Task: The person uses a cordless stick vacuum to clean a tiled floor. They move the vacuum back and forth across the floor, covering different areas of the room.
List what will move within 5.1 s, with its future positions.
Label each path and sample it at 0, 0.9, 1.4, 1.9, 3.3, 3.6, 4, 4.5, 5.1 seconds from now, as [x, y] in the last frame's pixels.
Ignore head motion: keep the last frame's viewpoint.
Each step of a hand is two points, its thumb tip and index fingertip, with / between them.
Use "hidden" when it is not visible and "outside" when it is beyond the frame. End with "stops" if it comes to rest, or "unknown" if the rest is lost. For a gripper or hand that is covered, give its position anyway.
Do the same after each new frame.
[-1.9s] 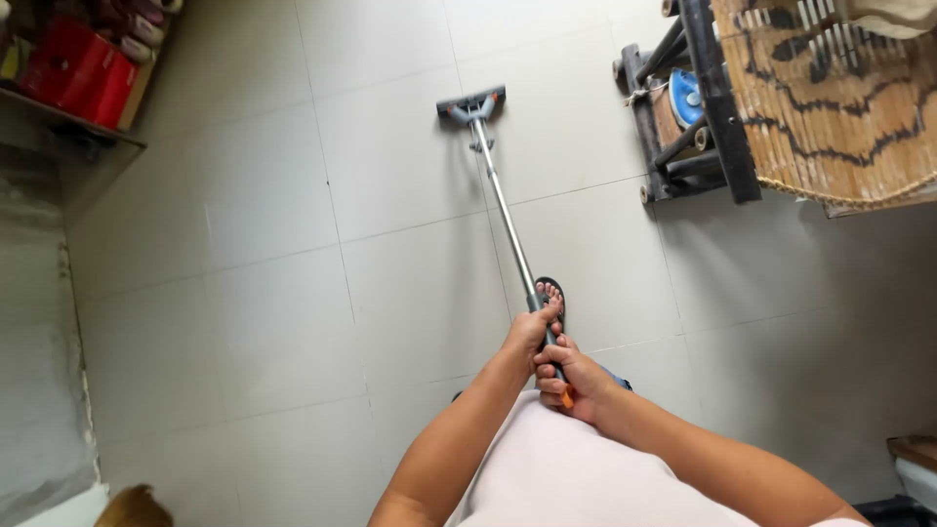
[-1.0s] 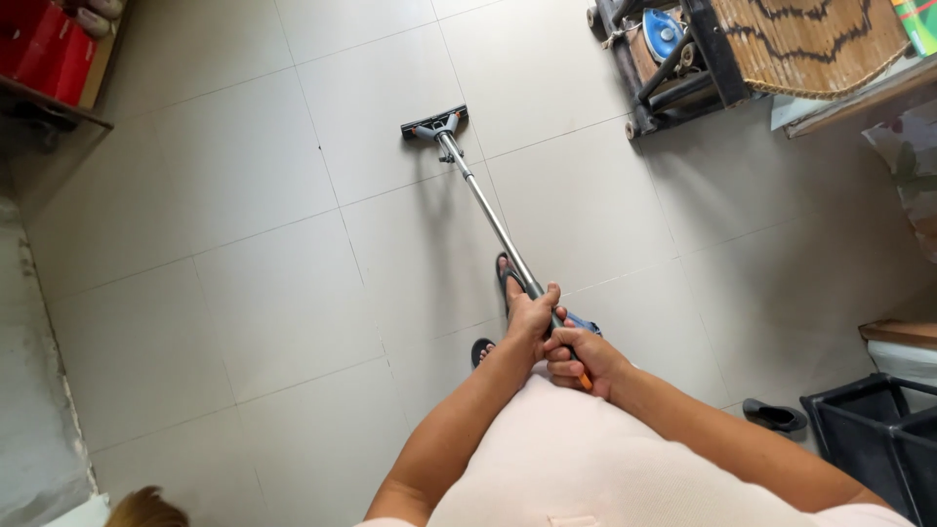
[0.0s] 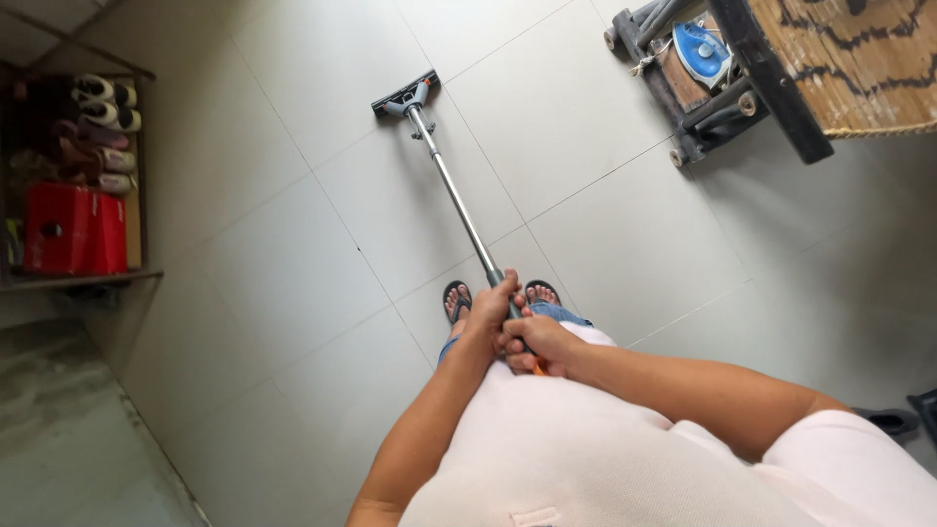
gray sponge mop with metal pole: [458, 202] [417, 238] [520, 385] [562, 458] [369, 253] [384, 297] [464, 434] [518, 523] [435, 431]
left hand: [512, 267]/[520, 288] [468, 301]/[472, 318] [584, 433]/[586, 445] [625, 499]/[598, 499] [428, 305]/[435, 320] [441, 358]/[448, 373] [519, 458]/[525, 473] outside [505, 463]/[516, 476]
right hand: [496, 338]/[509, 333] [445, 367]/[451, 370] [582, 505]/[596, 512] outside [396, 374]/[406, 372] [419, 430]/[429, 427] outside outside outside

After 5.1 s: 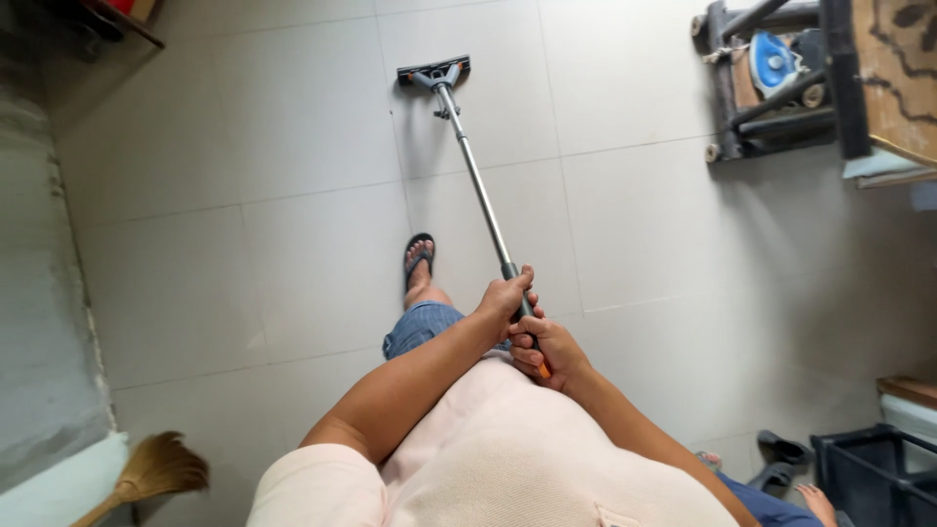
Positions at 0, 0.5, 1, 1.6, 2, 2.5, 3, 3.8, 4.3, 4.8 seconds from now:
gray sponge mop with metal pole: [482, 195] [389, 27] [373, 101] [396, 331] [394, 337] [340, 236] [280, 77] [275, 230] [290, 369] [287, 302]
left hand: [530, 265]/[531, 287] [430, 108]/[432, 132] [414, 186]/[413, 208] [450, 383]/[454, 401] [449, 379]/[450, 398] [392, 298]/[392, 320] [338, 154]/[340, 177] [332, 296]/[333, 317] [348, 405]/[349, 428] [344, 351]/[344, 372]
right hand: [511, 324]/[531, 332] [381, 140]/[394, 138] [375, 235]/[385, 235] [426, 465]/[442, 473] [419, 469]/[440, 474] [346, 369]/[364, 372] [271, 194]/[281, 195] [283, 363]/[297, 365] [302, 499]/[315, 504] [289, 433]/[306, 435]

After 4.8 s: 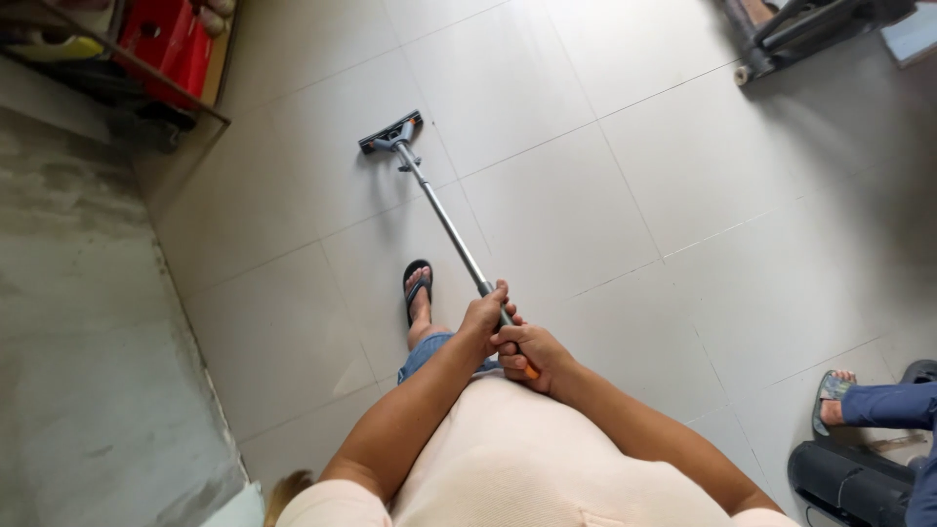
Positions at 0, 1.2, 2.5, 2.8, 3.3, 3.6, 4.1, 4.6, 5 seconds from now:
gray sponge mop with metal pole: [452, 234] [322, 113] [395, 272] [355, 227] [262, 120] [249, 106] [305, 229] [376, 365] [364, 326]
left hand: [503, 279]/[506, 299] [374, 180]/[379, 201] [454, 319]/[459, 341] [418, 277]/[424, 298] [327, 181]/[335, 202] [306, 164]/[314, 186] [363, 276]/[369, 297] [442, 406]/[446, 429] [424, 377]/[425, 398]
right hand: [494, 339]/[509, 337] [339, 219]/[347, 221] [438, 388]/[452, 391] [391, 337]/[406, 337] [268, 217]/[282, 216] [264, 204]/[273, 204] [333, 335]/[341, 334] [419, 489]/[435, 497] [386, 455]/[407, 456]

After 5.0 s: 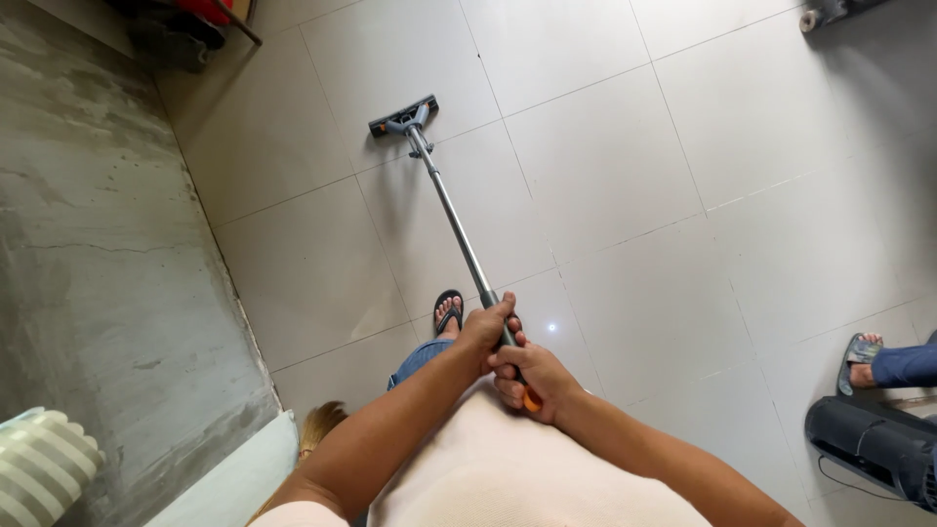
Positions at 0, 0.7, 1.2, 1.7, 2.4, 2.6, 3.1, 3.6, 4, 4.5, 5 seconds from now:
gray sponge mop with metal pole: [460, 234] [485, 215] [532, 241] [474, 66] [620, 197] [674, 251] [669, 224] [600, 87] [645, 146] [784, 265] [795, 243]
left hand: [513, 292]/[513, 314] [559, 293]/[562, 318] [595, 313]/[597, 341] [507, 132]/[506, 156] [683, 262]/[682, 283] [736, 316]/[730, 335] [725, 297]/[728, 320] [633, 152]/[636, 171] [694, 213]/[696, 231] [830, 324]/[829, 344] [849, 311]/[850, 333]
right hand: [488, 359]/[511, 361] [549, 349]/[569, 362] [586, 376]/[609, 388] [486, 168]/[495, 170] [690, 315]/[706, 322] [747, 373]/[768, 383] [721, 359]/[750, 372] [627, 188]/[642, 192] [698, 252]/[714, 258] [869, 385]/[901, 395] [848, 365]/[877, 373]

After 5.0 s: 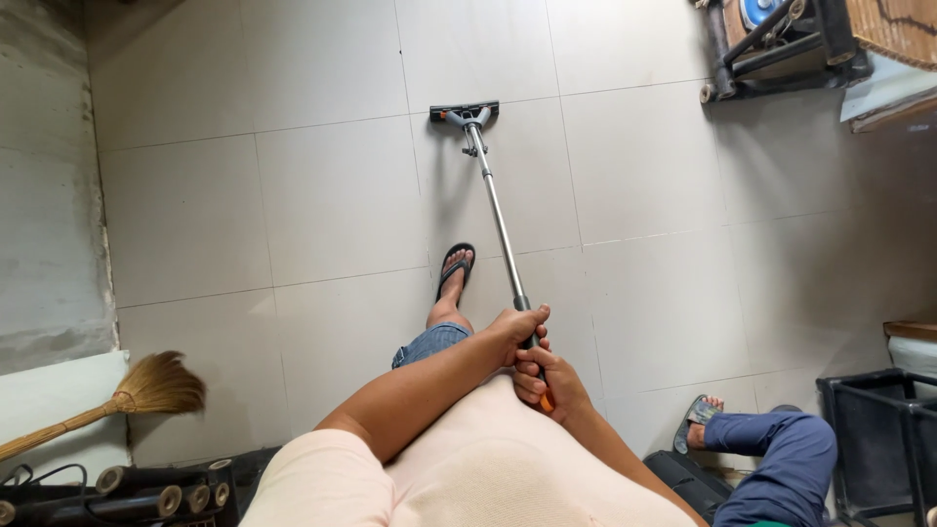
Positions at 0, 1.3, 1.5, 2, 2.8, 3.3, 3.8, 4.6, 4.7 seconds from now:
gray sponge mop with metal pole: [502, 228] [531, 68] [565, 120] [625, 193] [588, 8] outside [650, 61] [739, 155] [731, 137]
left hand: [546, 307]/[541, 328] [577, 157]/[575, 173] [613, 202]/[609, 220] [674, 266]/[669, 286] [621, 86]/[619, 100] [599, 7]/[600, 21] [694, 151]/[691, 160] [775, 237]/[776, 248] [760, 220]/[764, 233]
right hand: [519, 353]/[538, 364] [559, 177]/[570, 182] [599, 229]/[611, 236] [656, 305]/[680, 320] [601, 105]/[618, 110] [587, 3]/[598, 7] [684, 171]/[702, 180] [772, 262]/[801, 278] [763, 241]/[788, 251]

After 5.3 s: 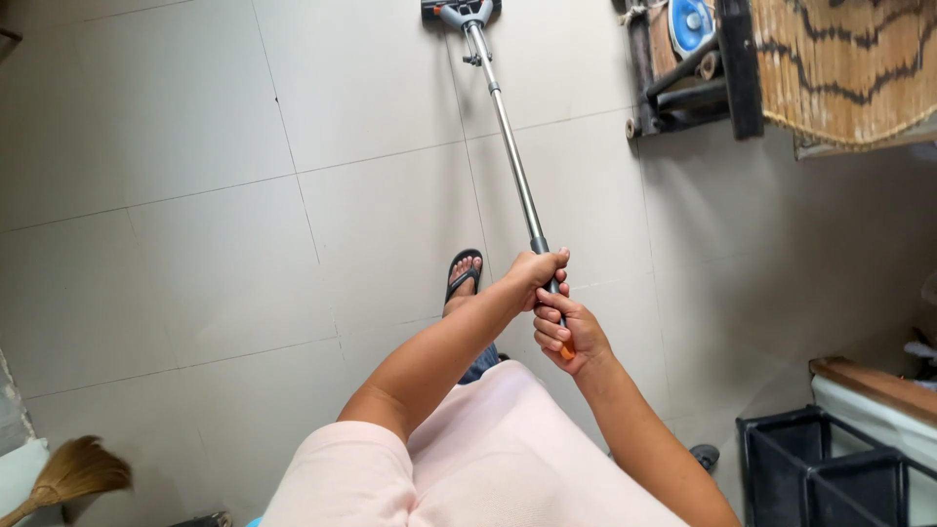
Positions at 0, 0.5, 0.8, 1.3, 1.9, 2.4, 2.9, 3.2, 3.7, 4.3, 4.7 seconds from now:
gray sponge mop with metal pole: [515, 160] [489, 37] [537, 131] [639, 325] [672, 290] [623, 122] outside outside outside outside outside
left hand: [564, 252]/[561, 269] [532, 134]/[530, 151] [594, 239]/[592, 258] [703, 406]/[700, 421] [721, 373]/[719, 388] [656, 229]/[651, 243] [645, 93]/[614, 89] outside outside outside outside
right hand: [539, 292]/[554, 306] [501, 151]/[517, 168] [572, 267]/[586, 284] [701, 471]/[728, 499] [714, 430]/[744, 458] [634, 260]/[652, 279] [601, 124]/[620, 141] outside/[646, 7] outside outside outside

